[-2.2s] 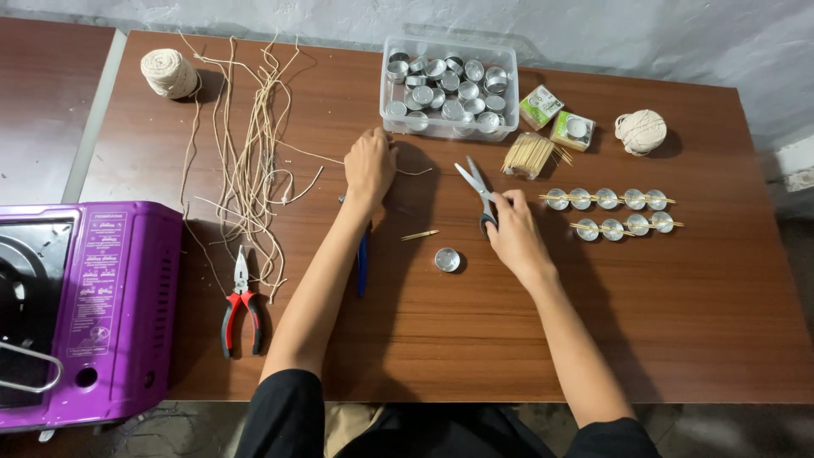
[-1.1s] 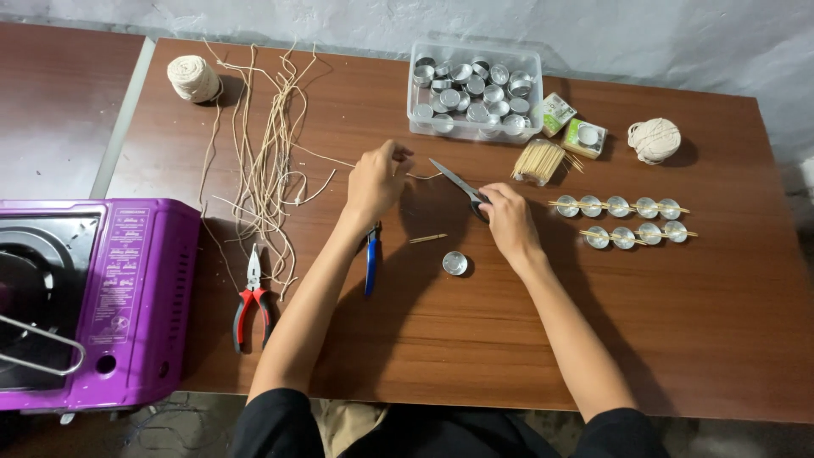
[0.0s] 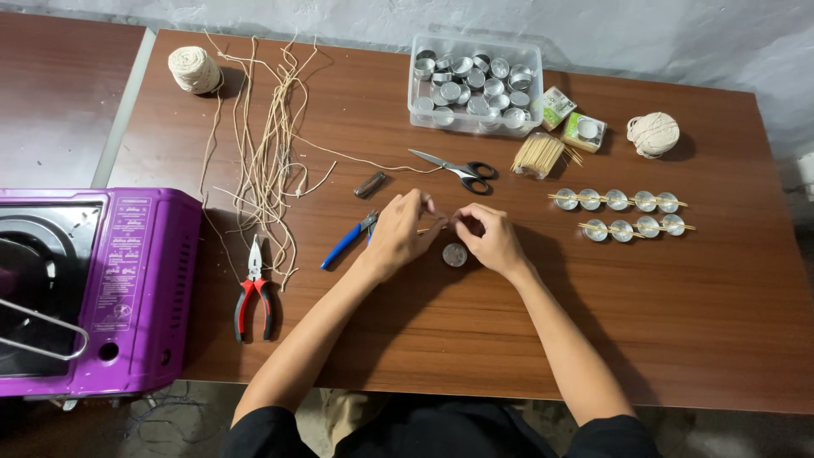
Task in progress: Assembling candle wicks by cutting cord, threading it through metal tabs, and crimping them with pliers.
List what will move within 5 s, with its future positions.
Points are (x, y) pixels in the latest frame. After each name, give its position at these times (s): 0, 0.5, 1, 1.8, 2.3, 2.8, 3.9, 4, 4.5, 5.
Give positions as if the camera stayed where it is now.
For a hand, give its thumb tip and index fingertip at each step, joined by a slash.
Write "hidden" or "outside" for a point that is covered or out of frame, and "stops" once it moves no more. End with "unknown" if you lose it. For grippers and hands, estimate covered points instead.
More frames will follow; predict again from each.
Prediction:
pair of wooden toothpicks: (427, 230) (436, 227) (442, 223) (445, 217) (450, 222) (454, 227) (469, 230) (471, 227) (462, 226) (460, 226)
short piece of wick: (449, 219) (449, 223) (470, 216) (459, 231) (464, 230) hidden hidden hidden hidden hidden
left hand: (443, 226)/(430, 210) (436, 228)/(428, 209) (430, 226)/(427, 223) (450, 218)/(451, 221) (456, 225)/(448, 210) (453, 224)/(458, 211) (453, 230)/(455, 223) stops
right hand: (457, 221)/(453, 218) (456, 223)/(455, 223) (474, 221)/(471, 216) (457, 237)/(460, 232) (462, 231)/(467, 224) (466, 228)/(464, 228) (458, 232)/(458, 229) (455, 233)/(457, 219) (463, 225)/(460, 225) (463, 221)/(461, 225)

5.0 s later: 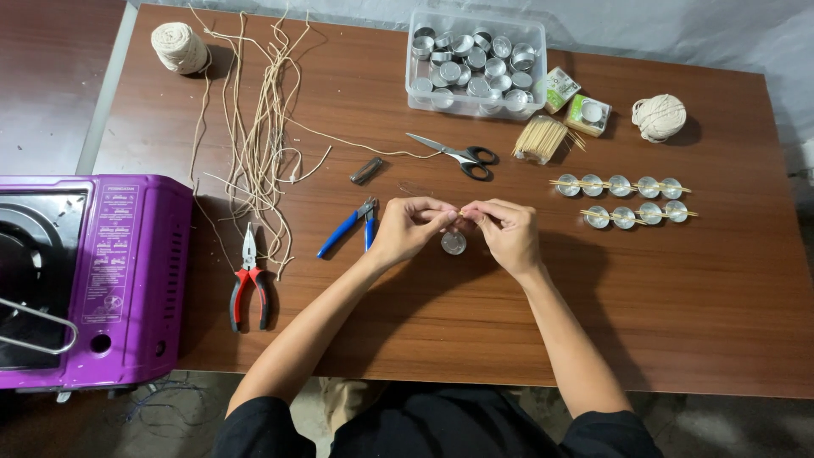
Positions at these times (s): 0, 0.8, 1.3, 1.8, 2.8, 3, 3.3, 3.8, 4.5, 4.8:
pair of wooden toothpicks: (460, 212) (458, 213) (457, 215) (457, 214) (457, 212) (458, 217) (462, 227) stops
short piece of wick: hidden hidden hidden hidden (455, 211) (458, 215) (459, 228) (459, 231) (460, 232) hidden
left hand: (457, 216)/(460, 209) (453, 211)/(455, 207) (453, 209)/(453, 206) (453, 211)/(455, 210) (450, 207)/(451, 207) (451, 213)/(451, 210) (453, 230)/(451, 223) stops
right hand: (464, 208)/(463, 212) (461, 216)/(459, 211) (459, 220)/(458, 212) (459, 216)/(457, 210) (458, 216)/(454, 208) (467, 223)/(463, 215) (472, 229)/(470, 223) (469, 234)/(465, 229) (469, 232)/(466, 223) (468, 225)/(466, 224)

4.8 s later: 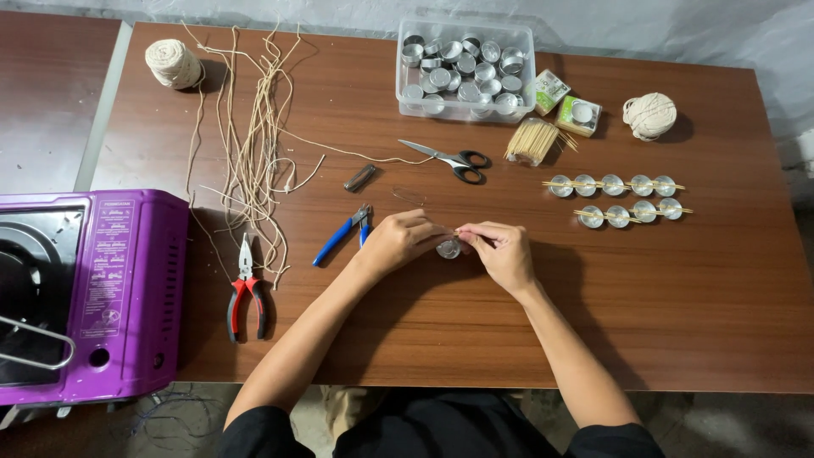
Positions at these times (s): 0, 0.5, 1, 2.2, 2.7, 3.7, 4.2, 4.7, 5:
pair of wooden toothpicks: (454, 234) (453, 232) (453, 233) (452, 245) (452, 247) (453, 249) (456, 249) (458, 247) (483, 240)
aluminium tealight cup: (448, 248) (448, 248) (448, 248) (448, 248) (448, 248) (448, 248) (448, 251) (453, 249) (478, 243)
short piece of wick: hidden hidden hidden (449, 246) (449, 248) (448, 249) (449, 248) (453, 248) (478, 241)
left hand: (448, 237)/(446, 233) (449, 236)/(445, 231) (446, 236)/(445, 231) (437, 250)/(434, 243) (434, 255)/(433, 246) (437, 261)/(436, 246) (430, 274)/(426, 233) stops
right hand: (460, 231)/(457, 230) (456, 231)/(452, 230) (456, 232)/(452, 232) (463, 250)/(459, 244) (464, 252)/(461, 244) (463, 255)/(460, 246) (449, 272)/(454, 231) (458, 269)/(460, 240) (482, 260)/(488, 233)

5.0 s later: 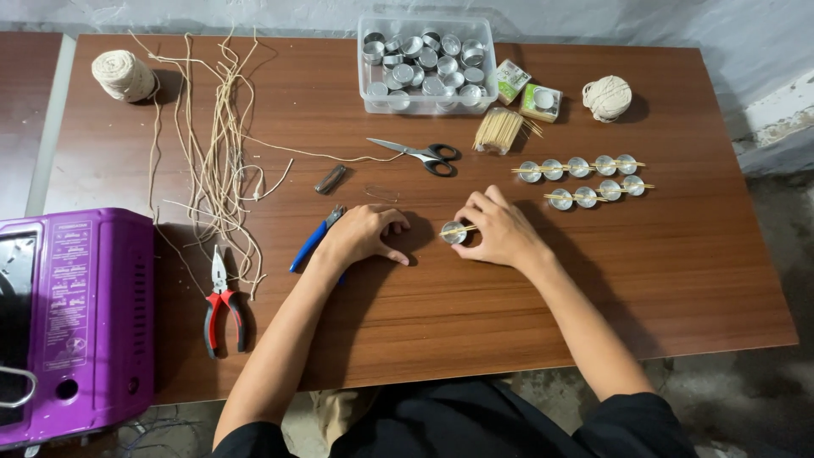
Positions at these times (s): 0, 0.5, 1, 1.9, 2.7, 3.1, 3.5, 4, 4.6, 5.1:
pair of wooden toothpicks: (458, 230) (521, 210) (533, 203) (539, 204) (534, 203) stops
aluminium tealight cup: (453, 233) (514, 212) (525, 205) (533, 204) (530, 203) stops
short piece of wick: (453, 232) (514, 211) (526, 204) (532, 204) (530, 203) stops
right hand: (458, 250)/(462, 223) (516, 227)/(523, 203) (527, 221)/(535, 198) (532, 220)/(540, 197) (546, 210)/(552, 205) (544, 209)/(550, 203) (543, 211)/(548, 203) (540, 205)/(545, 201) (539, 202)/(545, 198) (536, 216)/(538, 188)

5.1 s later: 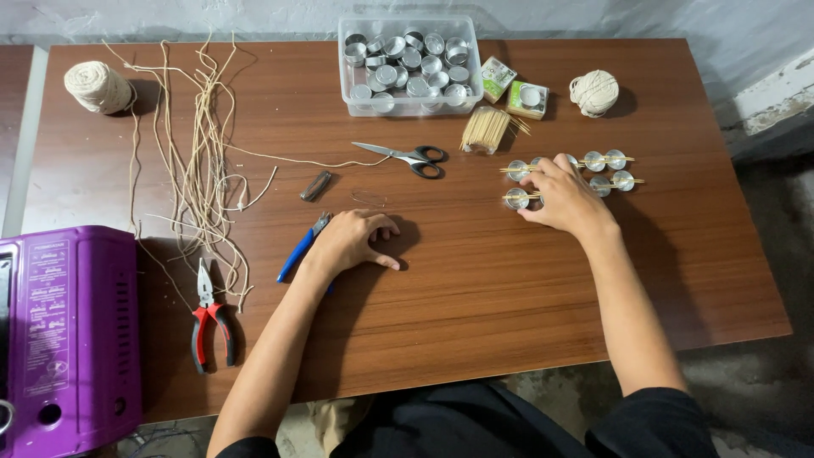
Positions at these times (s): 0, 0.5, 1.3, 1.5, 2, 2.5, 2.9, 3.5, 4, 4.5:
aluminium tealight cup: hidden hidden hidden hidden hidden hidden (375, 64) (391, 112) (424, 220) (410, 236)
left hand: (397, 272)/(394, 234) (399, 272)/(394, 233) (400, 269)/(395, 231) (398, 270)/(395, 231) (400, 266)/(393, 232) (400, 249)/(390, 232) (398, 244)/(390, 232) (394, 245)/(388, 231) (396, 245)/(389, 229) (390, 245)/(378, 226)
right hand: (525, 215)/(527, 187) (497, 240)/(504, 240) (538, 231)/(543, 225) (570, 225)/(581, 221) (609, 217)/(644, 206) (445, 95)/(454, 73) (370, 65)/(378, 54) (399, 129)/(390, 105) (425, 235)/(419, 194) (407, 254)/(407, 224)

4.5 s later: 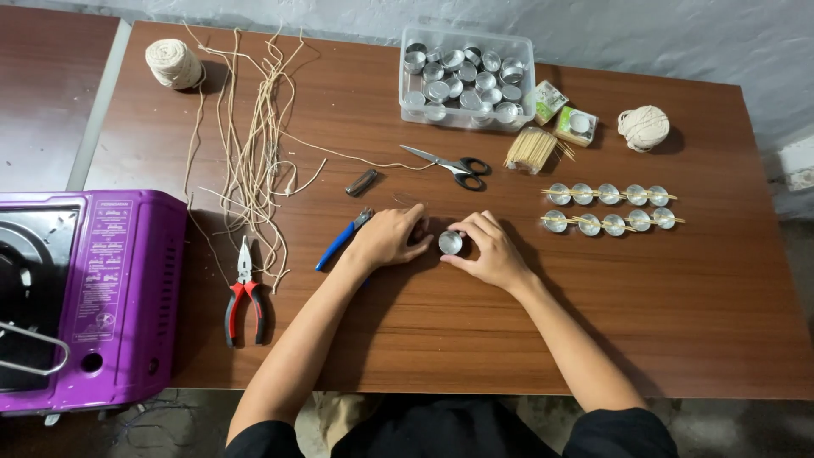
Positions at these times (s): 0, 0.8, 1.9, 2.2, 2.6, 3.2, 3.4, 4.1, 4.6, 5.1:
thin piece of wire: (406, 200) (423, 205) (447, 225) (450, 226) (457, 230) (467, 232) (454, 233) (456, 232) (451, 230) (367, 236)
left hand: (429, 248)/(420, 227) (408, 205)/(408, 202) (445, 210)/(444, 200) (448, 213)/(453, 206) (457, 228)/(458, 217) (460, 241)/(457, 217) (458, 238)/(454, 210) (460, 233)/(452, 212) (447, 245)/(449, 232) (364, 244)/(362, 229)
right hand: (444, 259)/(449, 229) (455, 239)/(463, 209) (466, 227)/(459, 227) (464, 237)/(461, 227) (464, 237)/(460, 232) (474, 233)/(473, 231) (463, 244)/(467, 212) (460, 239)/(467, 213) (457, 230)/(463, 202) (384, 246)/(377, 234)

